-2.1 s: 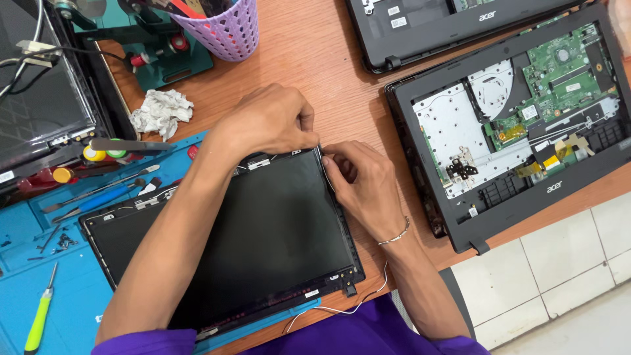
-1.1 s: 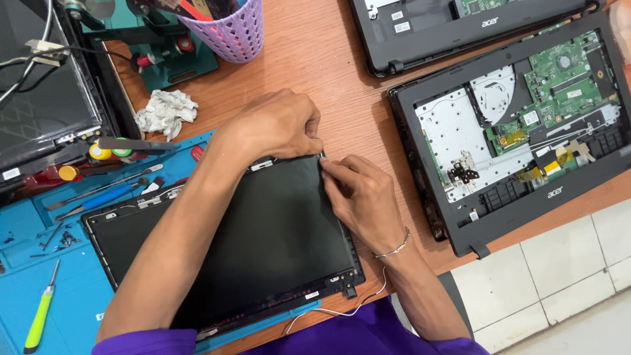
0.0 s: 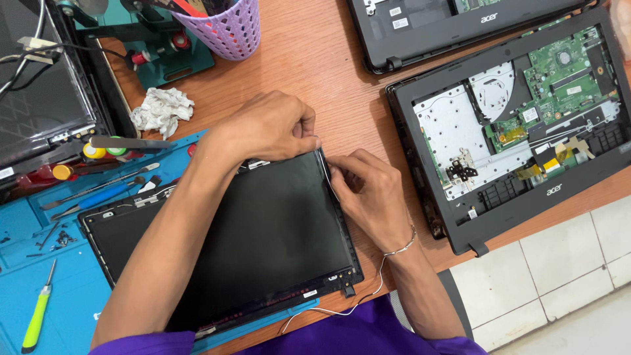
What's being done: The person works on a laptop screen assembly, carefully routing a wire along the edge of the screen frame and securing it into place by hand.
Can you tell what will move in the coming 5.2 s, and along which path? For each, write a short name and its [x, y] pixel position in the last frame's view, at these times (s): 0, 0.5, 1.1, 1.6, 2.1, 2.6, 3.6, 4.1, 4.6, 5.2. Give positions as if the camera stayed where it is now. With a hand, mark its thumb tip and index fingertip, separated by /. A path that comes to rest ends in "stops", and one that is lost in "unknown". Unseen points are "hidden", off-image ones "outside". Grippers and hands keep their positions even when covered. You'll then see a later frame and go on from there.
thin white antenna wire: [331, 187] [332, 189] [333, 190] [328, 179] [326, 185] [328, 194] [329, 194] [332, 199] stops
left hand: [312, 145]/[300, 139] [317, 146]/[300, 138] [314, 151]/[296, 137] [314, 151]/[298, 134] [314, 153]/[297, 134] [314, 153]/[298, 133] [305, 147]/[299, 135] [314, 196]/[319, 181] [323, 201]/[330, 186] [320, 199]/[330, 183]
right hand: [334, 169]/[330, 157] [334, 169]/[330, 156] [335, 170]/[330, 155] [334, 171]/[329, 160] [332, 181]/[324, 164] [334, 197]/[328, 178] [337, 196]/[332, 172] [340, 197]/[334, 174] [342, 193]/[337, 178] [340, 193]/[339, 172]

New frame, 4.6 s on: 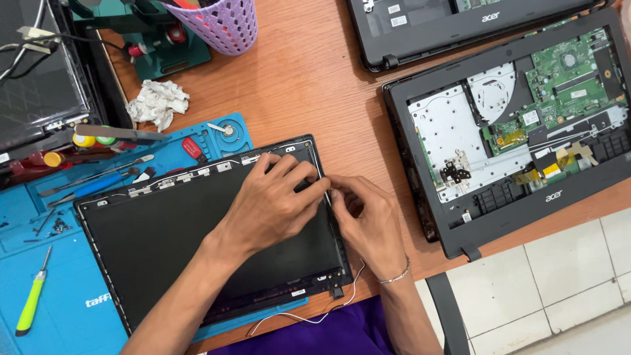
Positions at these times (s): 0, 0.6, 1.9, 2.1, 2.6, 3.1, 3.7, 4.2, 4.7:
thin white antenna wire: [328, 199] [329, 198] [334, 217] [332, 221] [332, 221] [325, 202] [320, 195] [329, 221] [323, 224]
thin black antenna wire: hidden [332, 180] [334, 186] [335, 184] [362, 273] [362, 272] [358, 271] [358, 270] [366, 257]
left hand: [317, 198]/[323, 183] [314, 196]/[323, 181] [300, 191]/[318, 180] [295, 190]/[313, 180] [291, 189]/[307, 176] [297, 189]/[307, 173] [293, 183]/[303, 166] [287, 179]/[296, 164] [280, 180]/[292, 167]
right hand: [336, 191]/[332, 176] [334, 190]/[333, 169] [331, 215]/[337, 174] [329, 199]/[335, 166] [330, 173]/[326, 155] [329, 177]/[323, 153] [324, 178]/[317, 153] [322, 174]/[321, 156] [322, 171]/[323, 152]

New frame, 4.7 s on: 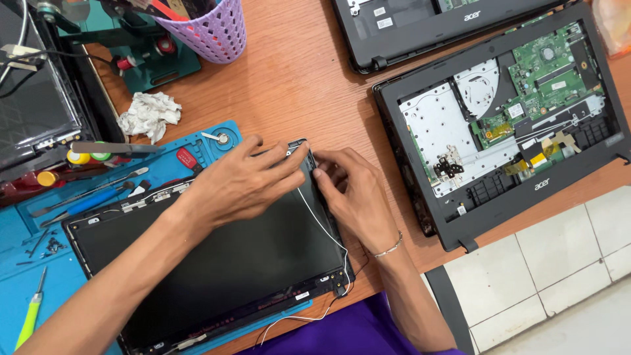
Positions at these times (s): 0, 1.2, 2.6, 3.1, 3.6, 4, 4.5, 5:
thin black antenna wire: [366, 255] [353, 240] [354, 244] stops
left hand: [276, 186]/[287, 171] [296, 200]/[297, 182] [284, 202]/[291, 186] [283, 201]/[291, 186] [283, 201]/[296, 182] [288, 198]/[303, 179] [290, 194]/[298, 176] [291, 189]/[294, 177]

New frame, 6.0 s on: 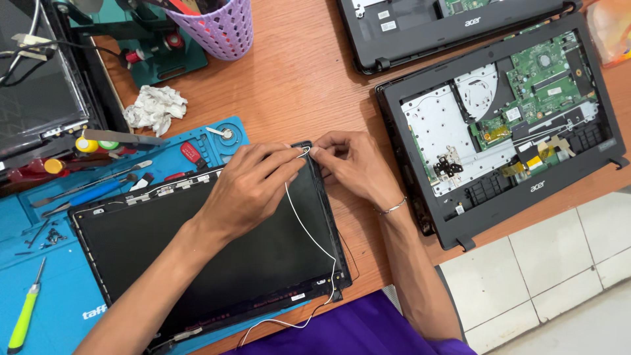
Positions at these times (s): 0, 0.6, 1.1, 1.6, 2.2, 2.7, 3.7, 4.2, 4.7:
thin white antenna wire: [309, 234] [308, 235] [312, 236] [304, 235] [321, 238] [332, 228] stops
thin black antenna wire: [348, 250] [347, 251] [346, 252] [320, 176] hidden hidden hidden hidden hidden
left hand: [291, 179]/[300, 161] [296, 183]/[302, 164] [307, 189]/[308, 165] [309, 198]/[304, 171] [333, 238]/[310, 181] [301, 201]/[290, 167] [302, 145]/[289, 142] [302, 146]/[290, 140] [301, 140]/[297, 139]

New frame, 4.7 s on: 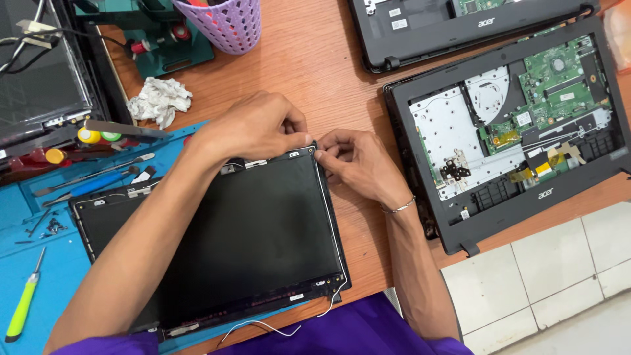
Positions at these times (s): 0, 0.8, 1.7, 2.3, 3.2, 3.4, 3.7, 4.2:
thin white antenna wire: [331, 229] [331, 227] [332, 227] [332, 228] [319, 183] [328, 211] [333, 223] [341, 251]
left hand: [305, 140]/[301, 138] [317, 146]/[301, 135] [311, 152]/[294, 139] stops
right hand: [317, 154]/[318, 156] [318, 159]/[314, 155] [324, 162]/[315, 155] [324, 176]/[319, 151] [321, 197]/[324, 188] [319, 224]/[336, 214] [333, 243]/[344, 233] [342, 286]/[354, 272]

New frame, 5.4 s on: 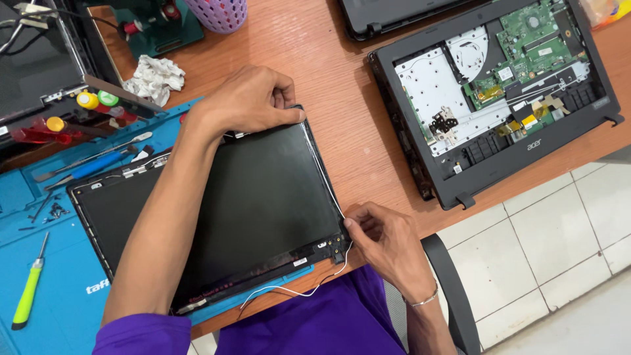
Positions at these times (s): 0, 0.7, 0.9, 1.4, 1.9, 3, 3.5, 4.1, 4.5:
thin white antenna wire: [336, 203] [328, 184] [318, 155] [314, 139] [313, 136] [312, 145] [304, 147] [309, 153] [321, 159]
left hand: [298, 118]/[283, 111] [299, 118]/[282, 108] [298, 118]/[282, 110] [297, 120]/[280, 112] [297, 120]/[281, 112] [300, 126]/[278, 110] [296, 129]/[278, 111] [295, 133]/[278, 111] [301, 136]/[278, 110]
right hand: [347, 221]/[353, 224] [326, 189]/[327, 184] [316, 157]/[323, 162] [318, 139]/[323, 150] [316, 135]/[321, 148] [314, 148]/[320, 152] [306, 159]/[307, 153] [313, 164]/[313, 153] [323, 162]/[325, 156]

